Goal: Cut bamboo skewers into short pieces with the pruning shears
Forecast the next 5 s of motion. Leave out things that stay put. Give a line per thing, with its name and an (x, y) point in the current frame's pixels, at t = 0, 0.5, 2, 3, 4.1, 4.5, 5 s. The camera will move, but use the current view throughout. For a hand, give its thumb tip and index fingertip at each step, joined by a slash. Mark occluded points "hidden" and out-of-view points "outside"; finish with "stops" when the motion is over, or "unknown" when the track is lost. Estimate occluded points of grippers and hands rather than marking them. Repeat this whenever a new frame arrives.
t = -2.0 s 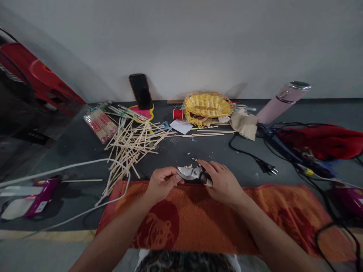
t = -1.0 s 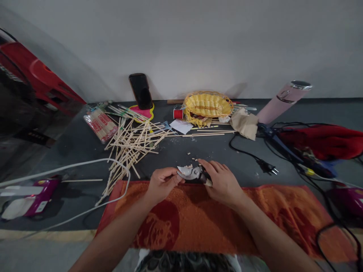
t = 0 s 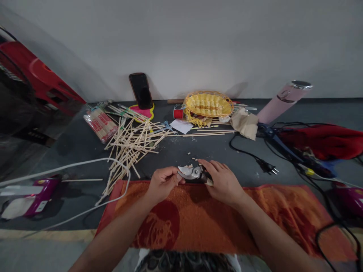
short bamboo skewer length: (181, 175) (181, 175) (178, 171) stops
right hand: (207, 180)/(199, 161) (207, 182)/(199, 168) (207, 177)/(202, 174) (210, 176)/(205, 177) (204, 179)/(201, 176) (206, 180)/(206, 183) (208, 179)/(201, 173)

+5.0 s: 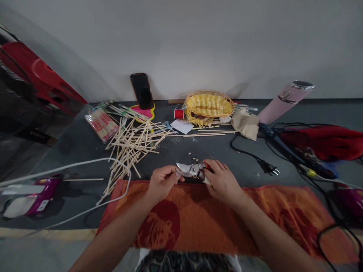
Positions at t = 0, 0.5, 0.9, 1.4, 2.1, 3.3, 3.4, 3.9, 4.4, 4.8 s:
pruning shears with red and white handles: (201, 172) (201, 173) (202, 173) (201, 173) (202, 172) (199, 172) (200, 170) (198, 173) (206, 164) (201, 168)
short bamboo skewer length: (179, 171) (178, 171) (179, 171) (178, 171) (179, 170) (192, 181) (192, 180) (188, 178) (180, 164) (178, 163)
left hand: (180, 172)/(182, 177) (180, 172)/(181, 180) (180, 172)/(182, 177) (180, 173)/(182, 180) (180, 172)/(181, 176) (189, 181)/(192, 181) (189, 181)/(193, 182) (190, 179)/(190, 176) (179, 167)/(180, 164) (178, 165)/(180, 166)
right hand: (209, 179)/(202, 173) (207, 180)/(204, 181) (207, 180)/(202, 175) (206, 180)/(202, 177) (208, 179)/(202, 174) (198, 179)/(196, 173) (199, 178)/(198, 172) (197, 180)/(195, 173) (209, 173)/(205, 167) (207, 176)/(203, 171)

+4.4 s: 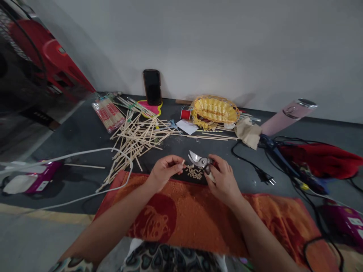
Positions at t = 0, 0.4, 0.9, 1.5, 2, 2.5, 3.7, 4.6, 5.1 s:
pruning shears with red and white handles: (207, 165) (202, 169) (202, 168) (201, 169) (200, 171) (200, 171) (201, 170) (208, 163) (202, 168)
short bamboo skewer length: (183, 162) (182, 161) (182, 162) (181, 163) (180, 164) (180, 164) hidden (178, 157) (181, 161)
left hand: (183, 165)/(183, 162) (182, 163)/(183, 164) (184, 165)/(184, 166) (183, 167)/(184, 169) (183, 168)/(184, 171) (184, 167)/(183, 172) (181, 166)/(184, 161) (176, 158)/(175, 156) (181, 164)/(181, 161)

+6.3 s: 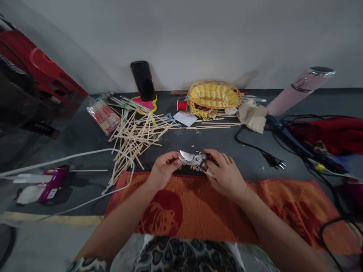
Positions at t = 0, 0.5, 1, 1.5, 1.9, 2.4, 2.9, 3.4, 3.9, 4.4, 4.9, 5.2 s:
pruning shears with red and white handles: (203, 161) (203, 161) (203, 162) (207, 158) (204, 159) (204, 158) (204, 159) (204, 160) (204, 161) (211, 156) (204, 159) (203, 159)
short bamboo skewer length: (180, 157) (180, 157) (180, 157) (180, 158) (180, 156) (180, 157) (180, 157) (179, 156) (179, 155) (183, 158) (176, 150) (178, 152)
left hand: (183, 160)/(183, 160) (183, 160)/(183, 160) (183, 161)/(183, 161) (182, 158)/(182, 159) (181, 157)/(182, 160) (181, 159)/(183, 160) (181, 159)/(183, 160) (182, 159)/(182, 162) (182, 159)/(182, 162) (182, 159)/(183, 160) (176, 152)/(177, 154) (177, 153)/(179, 156)
right hand: (209, 169)/(204, 164) (208, 169)/(204, 164) (208, 169)/(204, 166) (208, 166)/(207, 163) (210, 168)/(206, 162) (209, 168)/(205, 161) (209, 168)/(205, 161) (209, 168)/(206, 165) (208, 170)/(208, 154) (212, 164)/(212, 155) (210, 168)/(206, 164) (209, 170)/(205, 162)

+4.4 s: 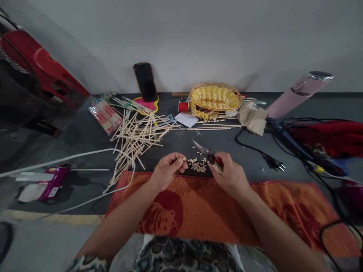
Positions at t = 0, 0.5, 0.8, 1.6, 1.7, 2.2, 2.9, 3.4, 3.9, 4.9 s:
pruning shears with red and white handles: (211, 157) (204, 160) (203, 160) (202, 161) (201, 161) (203, 163) (203, 165) (204, 165) (206, 161) (227, 153)
short bamboo skewer length: (184, 159) (177, 150) (179, 152) (180, 154) (179, 154) (181, 155) (181, 157) (181, 160) (183, 160) (179, 153)
left hand: (183, 159)/(184, 161) (177, 152)/(178, 155) (178, 153)/(180, 157) (183, 157)/(184, 159) (183, 156)/(185, 159) (184, 159)/(186, 163) (184, 160)/(186, 166) (184, 161)/(186, 170) (184, 160)/(186, 165) (180, 155)/(182, 156)
right hand: (212, 165)/(212, 156) (211, 169)/(206, 165) (209, 170)/(206, 163) (206, 169)/(205, 163) (205, 169)/(205, 164) (206, 172)/(203, 155) (209, 171)/(204, 156) (209, 173)/(202, 155) (209, 169)/(207, 152) (206, 127)/(204, 126)

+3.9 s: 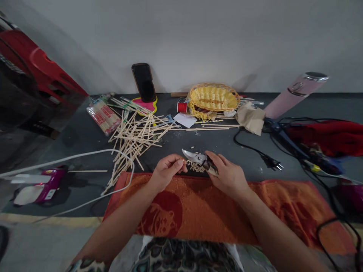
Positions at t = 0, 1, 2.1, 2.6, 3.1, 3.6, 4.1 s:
pruning shears with red and white handles: (205, 161) (226, 152) stops
short bamboo skewer length: (183, 160) (178, 154) (177, 155) (178, 154) (187, 163) (189, 167) (190, 171)
small cut bamboo piece: hidden hidden hidden hidden (191, 163) (192, 168) (193, 171)
left hand: (183, 161)/(185, 165) (179, 155)/(181, 156) (176, 155)/(179, 156) (178, 155)/(180, 155) (189, 166)/(190, 169) (193, 171)/(193, 175) (192, 172)/(192, 178)
right hand: (209, 169)/(206, 153) (205, 127)/(203, 126) (194, 149)/(193, 151) (192, 146)/(190, 148) (197, 166)/(195, 165) (197, 170)/(194, 165) (196, 172)/(190, 169)

